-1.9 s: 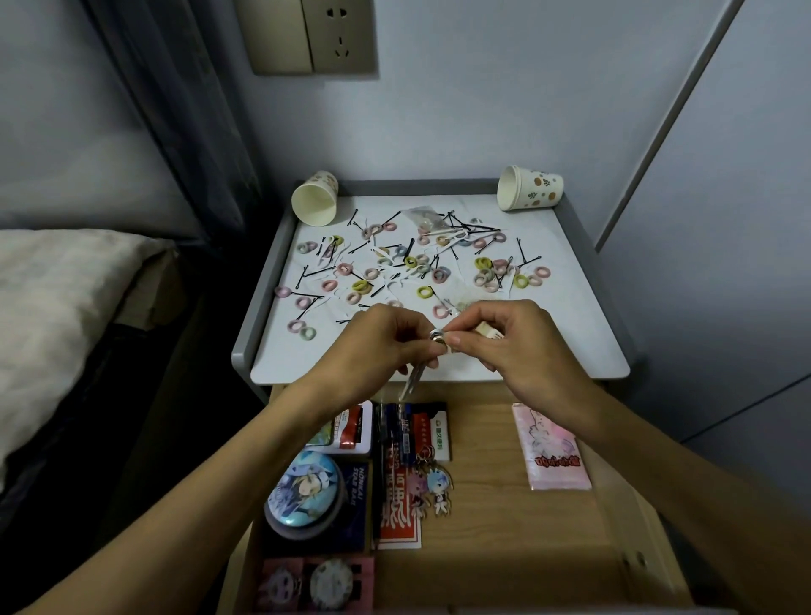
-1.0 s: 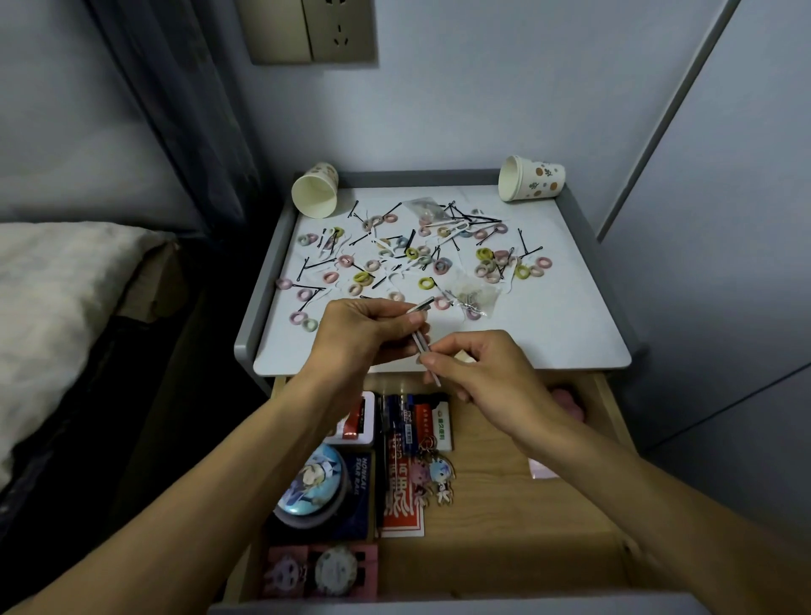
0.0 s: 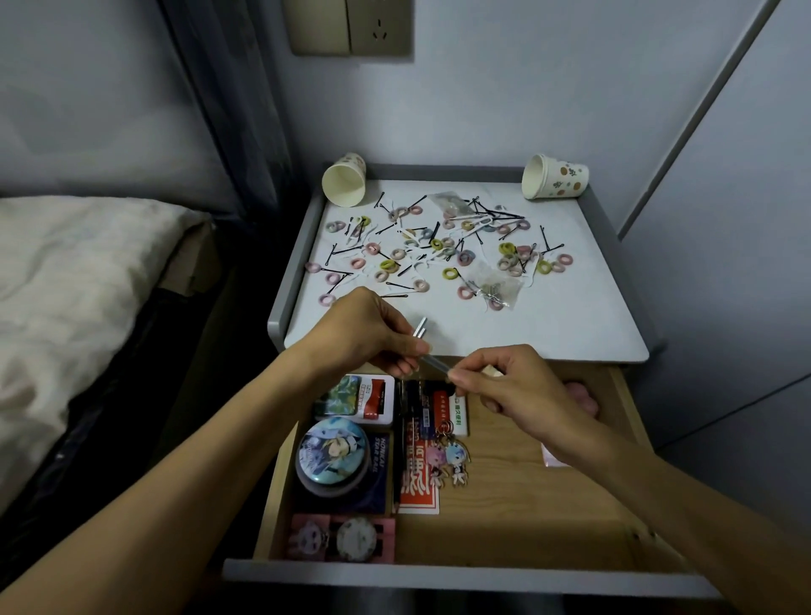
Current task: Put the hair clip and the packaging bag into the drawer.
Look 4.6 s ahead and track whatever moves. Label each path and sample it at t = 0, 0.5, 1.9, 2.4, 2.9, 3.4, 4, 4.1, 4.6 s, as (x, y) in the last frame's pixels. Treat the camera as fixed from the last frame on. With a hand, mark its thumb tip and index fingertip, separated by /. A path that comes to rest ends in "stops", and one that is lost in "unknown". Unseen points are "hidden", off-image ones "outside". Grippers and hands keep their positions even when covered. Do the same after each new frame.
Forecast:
silver metal hair clip: (430, 354) (467, 427) (472, 410) stops
white eraser with blue label: (492, 372) (515, 441) hidden hidden (497, 403) (494, 397) (504, 404) (505, 415) (492, 419)
left hand: (426, 352)/(420, 355) (372, 380)/(364, 375) (330, 367)/(328, 353) (331, 362)/(329, 352) (339, 372)/(329, 363) (347, 375)/(330, 370) (357, 378)/(331, 370) stops
right hand: (449, 374)/(448, 381) (485, 445)/(483, 460) (475, 409)/(478, 431) (485, 420)/(486, 434) (484, 412)/(477, 405) (478, 403)/(473, 393) (482, 418)/(487, 407) (484, 429)/(490, 420) (492, 434)/(493, 413)

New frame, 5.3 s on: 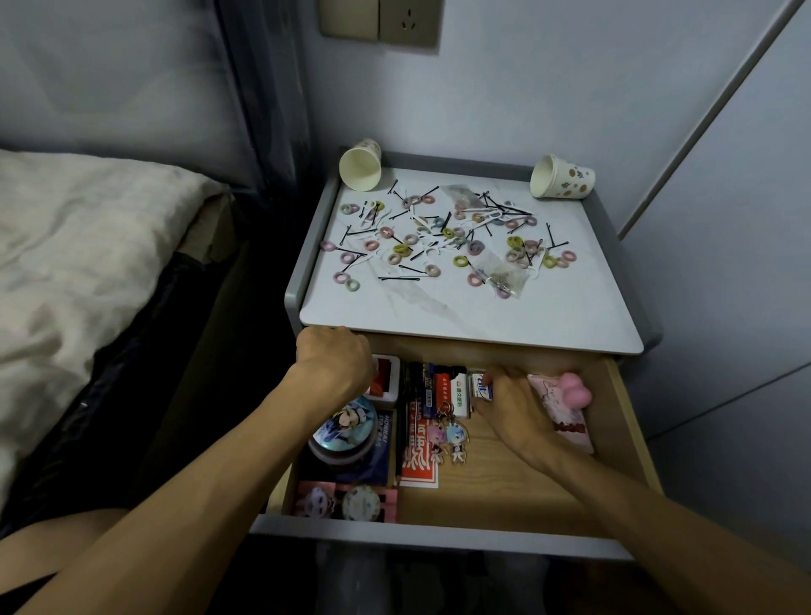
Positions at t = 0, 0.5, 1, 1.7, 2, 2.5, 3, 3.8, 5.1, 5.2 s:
clear plastic packaging bag: (501, 274) (501, 274) (520, 252) (565, 227) (543, 248) (511, 339) (501, 352) (492, 379) (482, 397) (483, 400)
small clear plastic bag: (460, 197) (460, 197) (468, 197) (474, 167) (513, 206) (491, 341) (494, 347) (486, 370) (477, 390) (478, 392)
left hand: (368, 352)/(349, 351) (440, 269)/(439, 272) (462, 194)/(461, 182) (476, 159)/(472, 141) (506, 202)/(511, 191) (515, 320)/(503, 343) (502, 344)/(491, 359) (482, 339)/(480, 357) (479, 394)/(471, 372) (477, 398)/(474, 380)
right hand: (477, 394)/(485, 380) (502, 288)/(505, 261) (519, 243)/(513, 232) (568, 213)/(550, 215) (564, 242)/(554, 244) (524, 354)/(509, 328) (510, 340)/(497, 340) (501, 371)/(496, 367) (488, 389)/(484, 375) (488, 385)/(483, 374)

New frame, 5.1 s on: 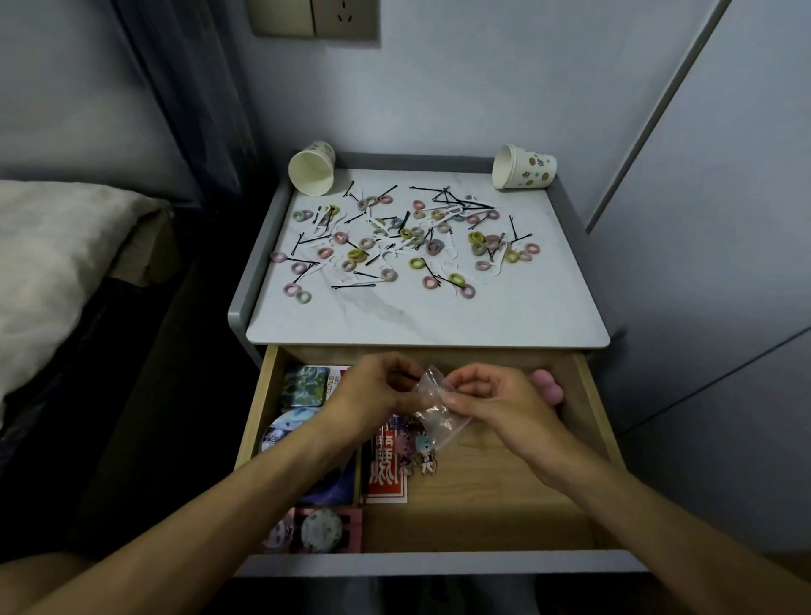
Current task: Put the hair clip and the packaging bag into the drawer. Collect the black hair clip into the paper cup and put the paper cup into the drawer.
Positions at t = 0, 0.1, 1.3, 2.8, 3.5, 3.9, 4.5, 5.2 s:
clear plastic packaging bag: (437, 408) (438, 412) (482, 398) hidden hidden (481, 398) stops
small clear plastic bag: (433, 401) (434, 403) (480, 393) hidden hidden (480, 389) stops
patterned paper cup: (514, 167) (514, 167) (514, 167) (512, 166) (485, 145) (476, 158) (383, 252) (393, 258)
left hand: (435, 405)/(427, 382) (434, 409)/(430, 390) (429, 378)/(430, 378) (512, 156)/(505, 170) (469, 127)/(467, 141) (456, 138)/(454, 156) (405, 219)/(354, 209) (430, 240)/(383, 212)
right hand: (443, 399)/(440, 384) (443, 395)/(438, 383) (480, 404)/(474, 382) (507, 189)/(510, 148) (504, 192)/(508, 151) (466, 203)/(474, 137) (480, 215)/(480, 217) (528, 220)/(530, 231)

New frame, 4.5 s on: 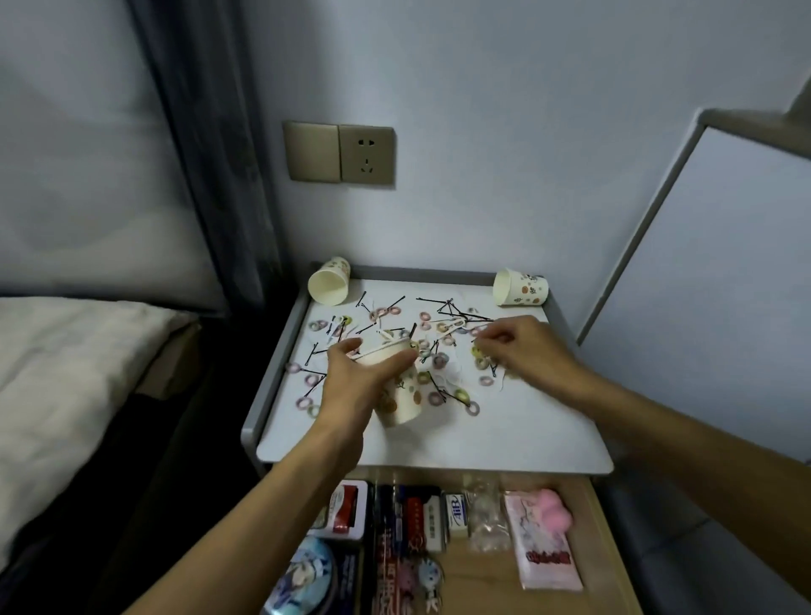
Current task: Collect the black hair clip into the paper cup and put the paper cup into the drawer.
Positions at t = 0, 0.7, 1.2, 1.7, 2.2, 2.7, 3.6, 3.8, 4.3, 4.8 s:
patterned paper cup: (394, 382) (397, 382) (414, 381) (417, 387) (412, 380) (415, 386) (423, 387) (421, 387) (415, 375) (388, 352)
black bobby pins: (515, 344) (513, 339) (531, 352) (526, 356) (495, 352) (514, 361) (531, 347) (537, 343) (427, 362) hidden
left hand: (414, 354)/(368, 336) (437, 370)/(394, 337) (456, 377)/(414, 338) (456, 379)/(418, 340) (454, 376)/(412, 338) (452, 378)/(414, 342) (460, 383)/(422, 339) (460, 386)/(421, 339) (451, 394)/(413, 333) (430, 364)/(390, 311)
right hand: (482, 342)/(482, 341) (526, 335)/(528, 344) (541, 352)/(533, 349) (538, 359)/(536, 363) (498, 354)/(501, 353) (522, 361)/(522, 360) (546, 338)/(541, 336) (545, 326)/(541, 323) (433, 366)/(424, 361) (483, 363)/(497, 353)

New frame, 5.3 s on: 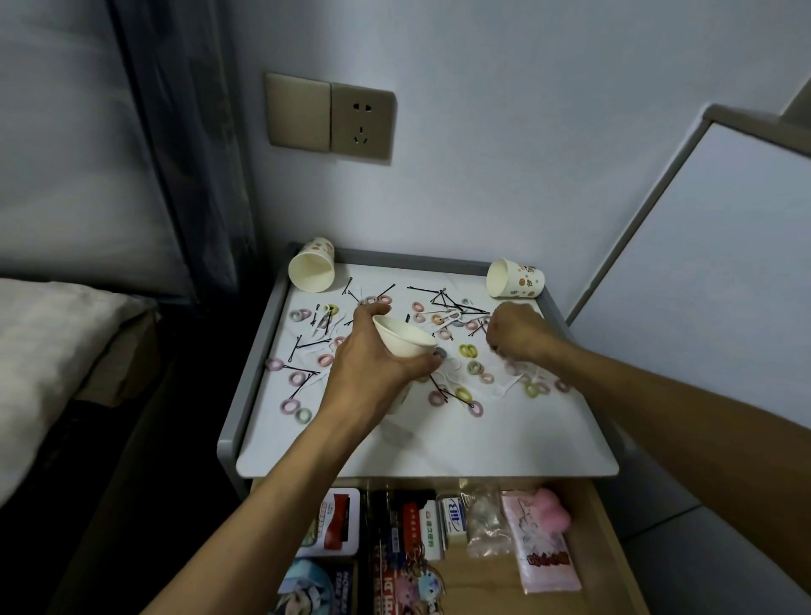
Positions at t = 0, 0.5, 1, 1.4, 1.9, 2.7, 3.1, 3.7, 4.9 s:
patterned paper cup: (400, 354) (389, 345) (387, 343) (379, 346) (389, 350) (391, 349) (392, 349) (390, 348) (392, 341)
bunch of black bobby pins: (471, 311) (476, 326) (479, 304) (464, 303) (470, 306) (489, 291) (496, 291) (471, 306) (479, 309)
left hand: (443, 356)/(392, 302) (431, 343)/(380, 296) (424, 346)/(375, 295) (413, 352)/(363, 298) (425, 360)/(373, 303) (426, 359)/(377, 305) (429, 360)/(378, 305) (425, 357)/(375, 303) (427, 357)/(383, 292)
right hand: (496, 335)/(496, 337) (486, 331)/(484, 328) (492, 306)/(487, 305) (478, 308)/(475, 309) (479, 310)/(482, 312) (495, 301)/(495, 302) (503, 304)/(501, 306) (475, 310)/(480, 315) (483, 312)/(482, 314)

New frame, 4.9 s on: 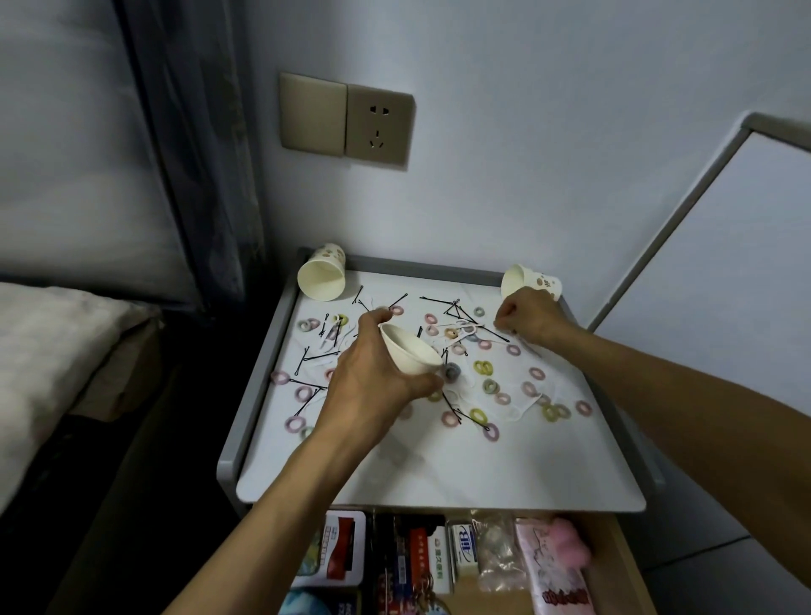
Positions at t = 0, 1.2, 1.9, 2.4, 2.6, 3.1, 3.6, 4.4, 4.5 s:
patterned paper cup: (405, 360) (383, 349) (388, 349) (389, 350) (387, 351) (385, 349) (351, 336) stops
bunch of black bobby pins: (497, 325) (456, 310) (453, 304) (460, 303) (454, 290) (401, 339) hidden hidden hidden
black bobby pin: (435, 299) (435, 299) (435, 299) (435, 299) (435, 299) (435, 299) (435, 299) (413, 303) (413, 290)
left hand: (442, 380)/(396, 307) (422, 358)/(370, 299) (429, 355)/(377, 298) (429, 353)/(376, 298) (430, 358)/(376, 300) (422, 365)/(374, 300) (391, 352)/(338, 284) (390, 347)/(335, 283) (388, 344)/(334, 281)
right hand: (499, 327)/(498, 328) (458, 316)/(463, 312) (477, 307)/(469, 308) (475, 303)/(468, 303) (462, 291)/(456, 294) (398, 299)/(387, 297) (449, 298)/(462, 292) (439, 306)/(434, 312) (433, 297)/(428, 301)

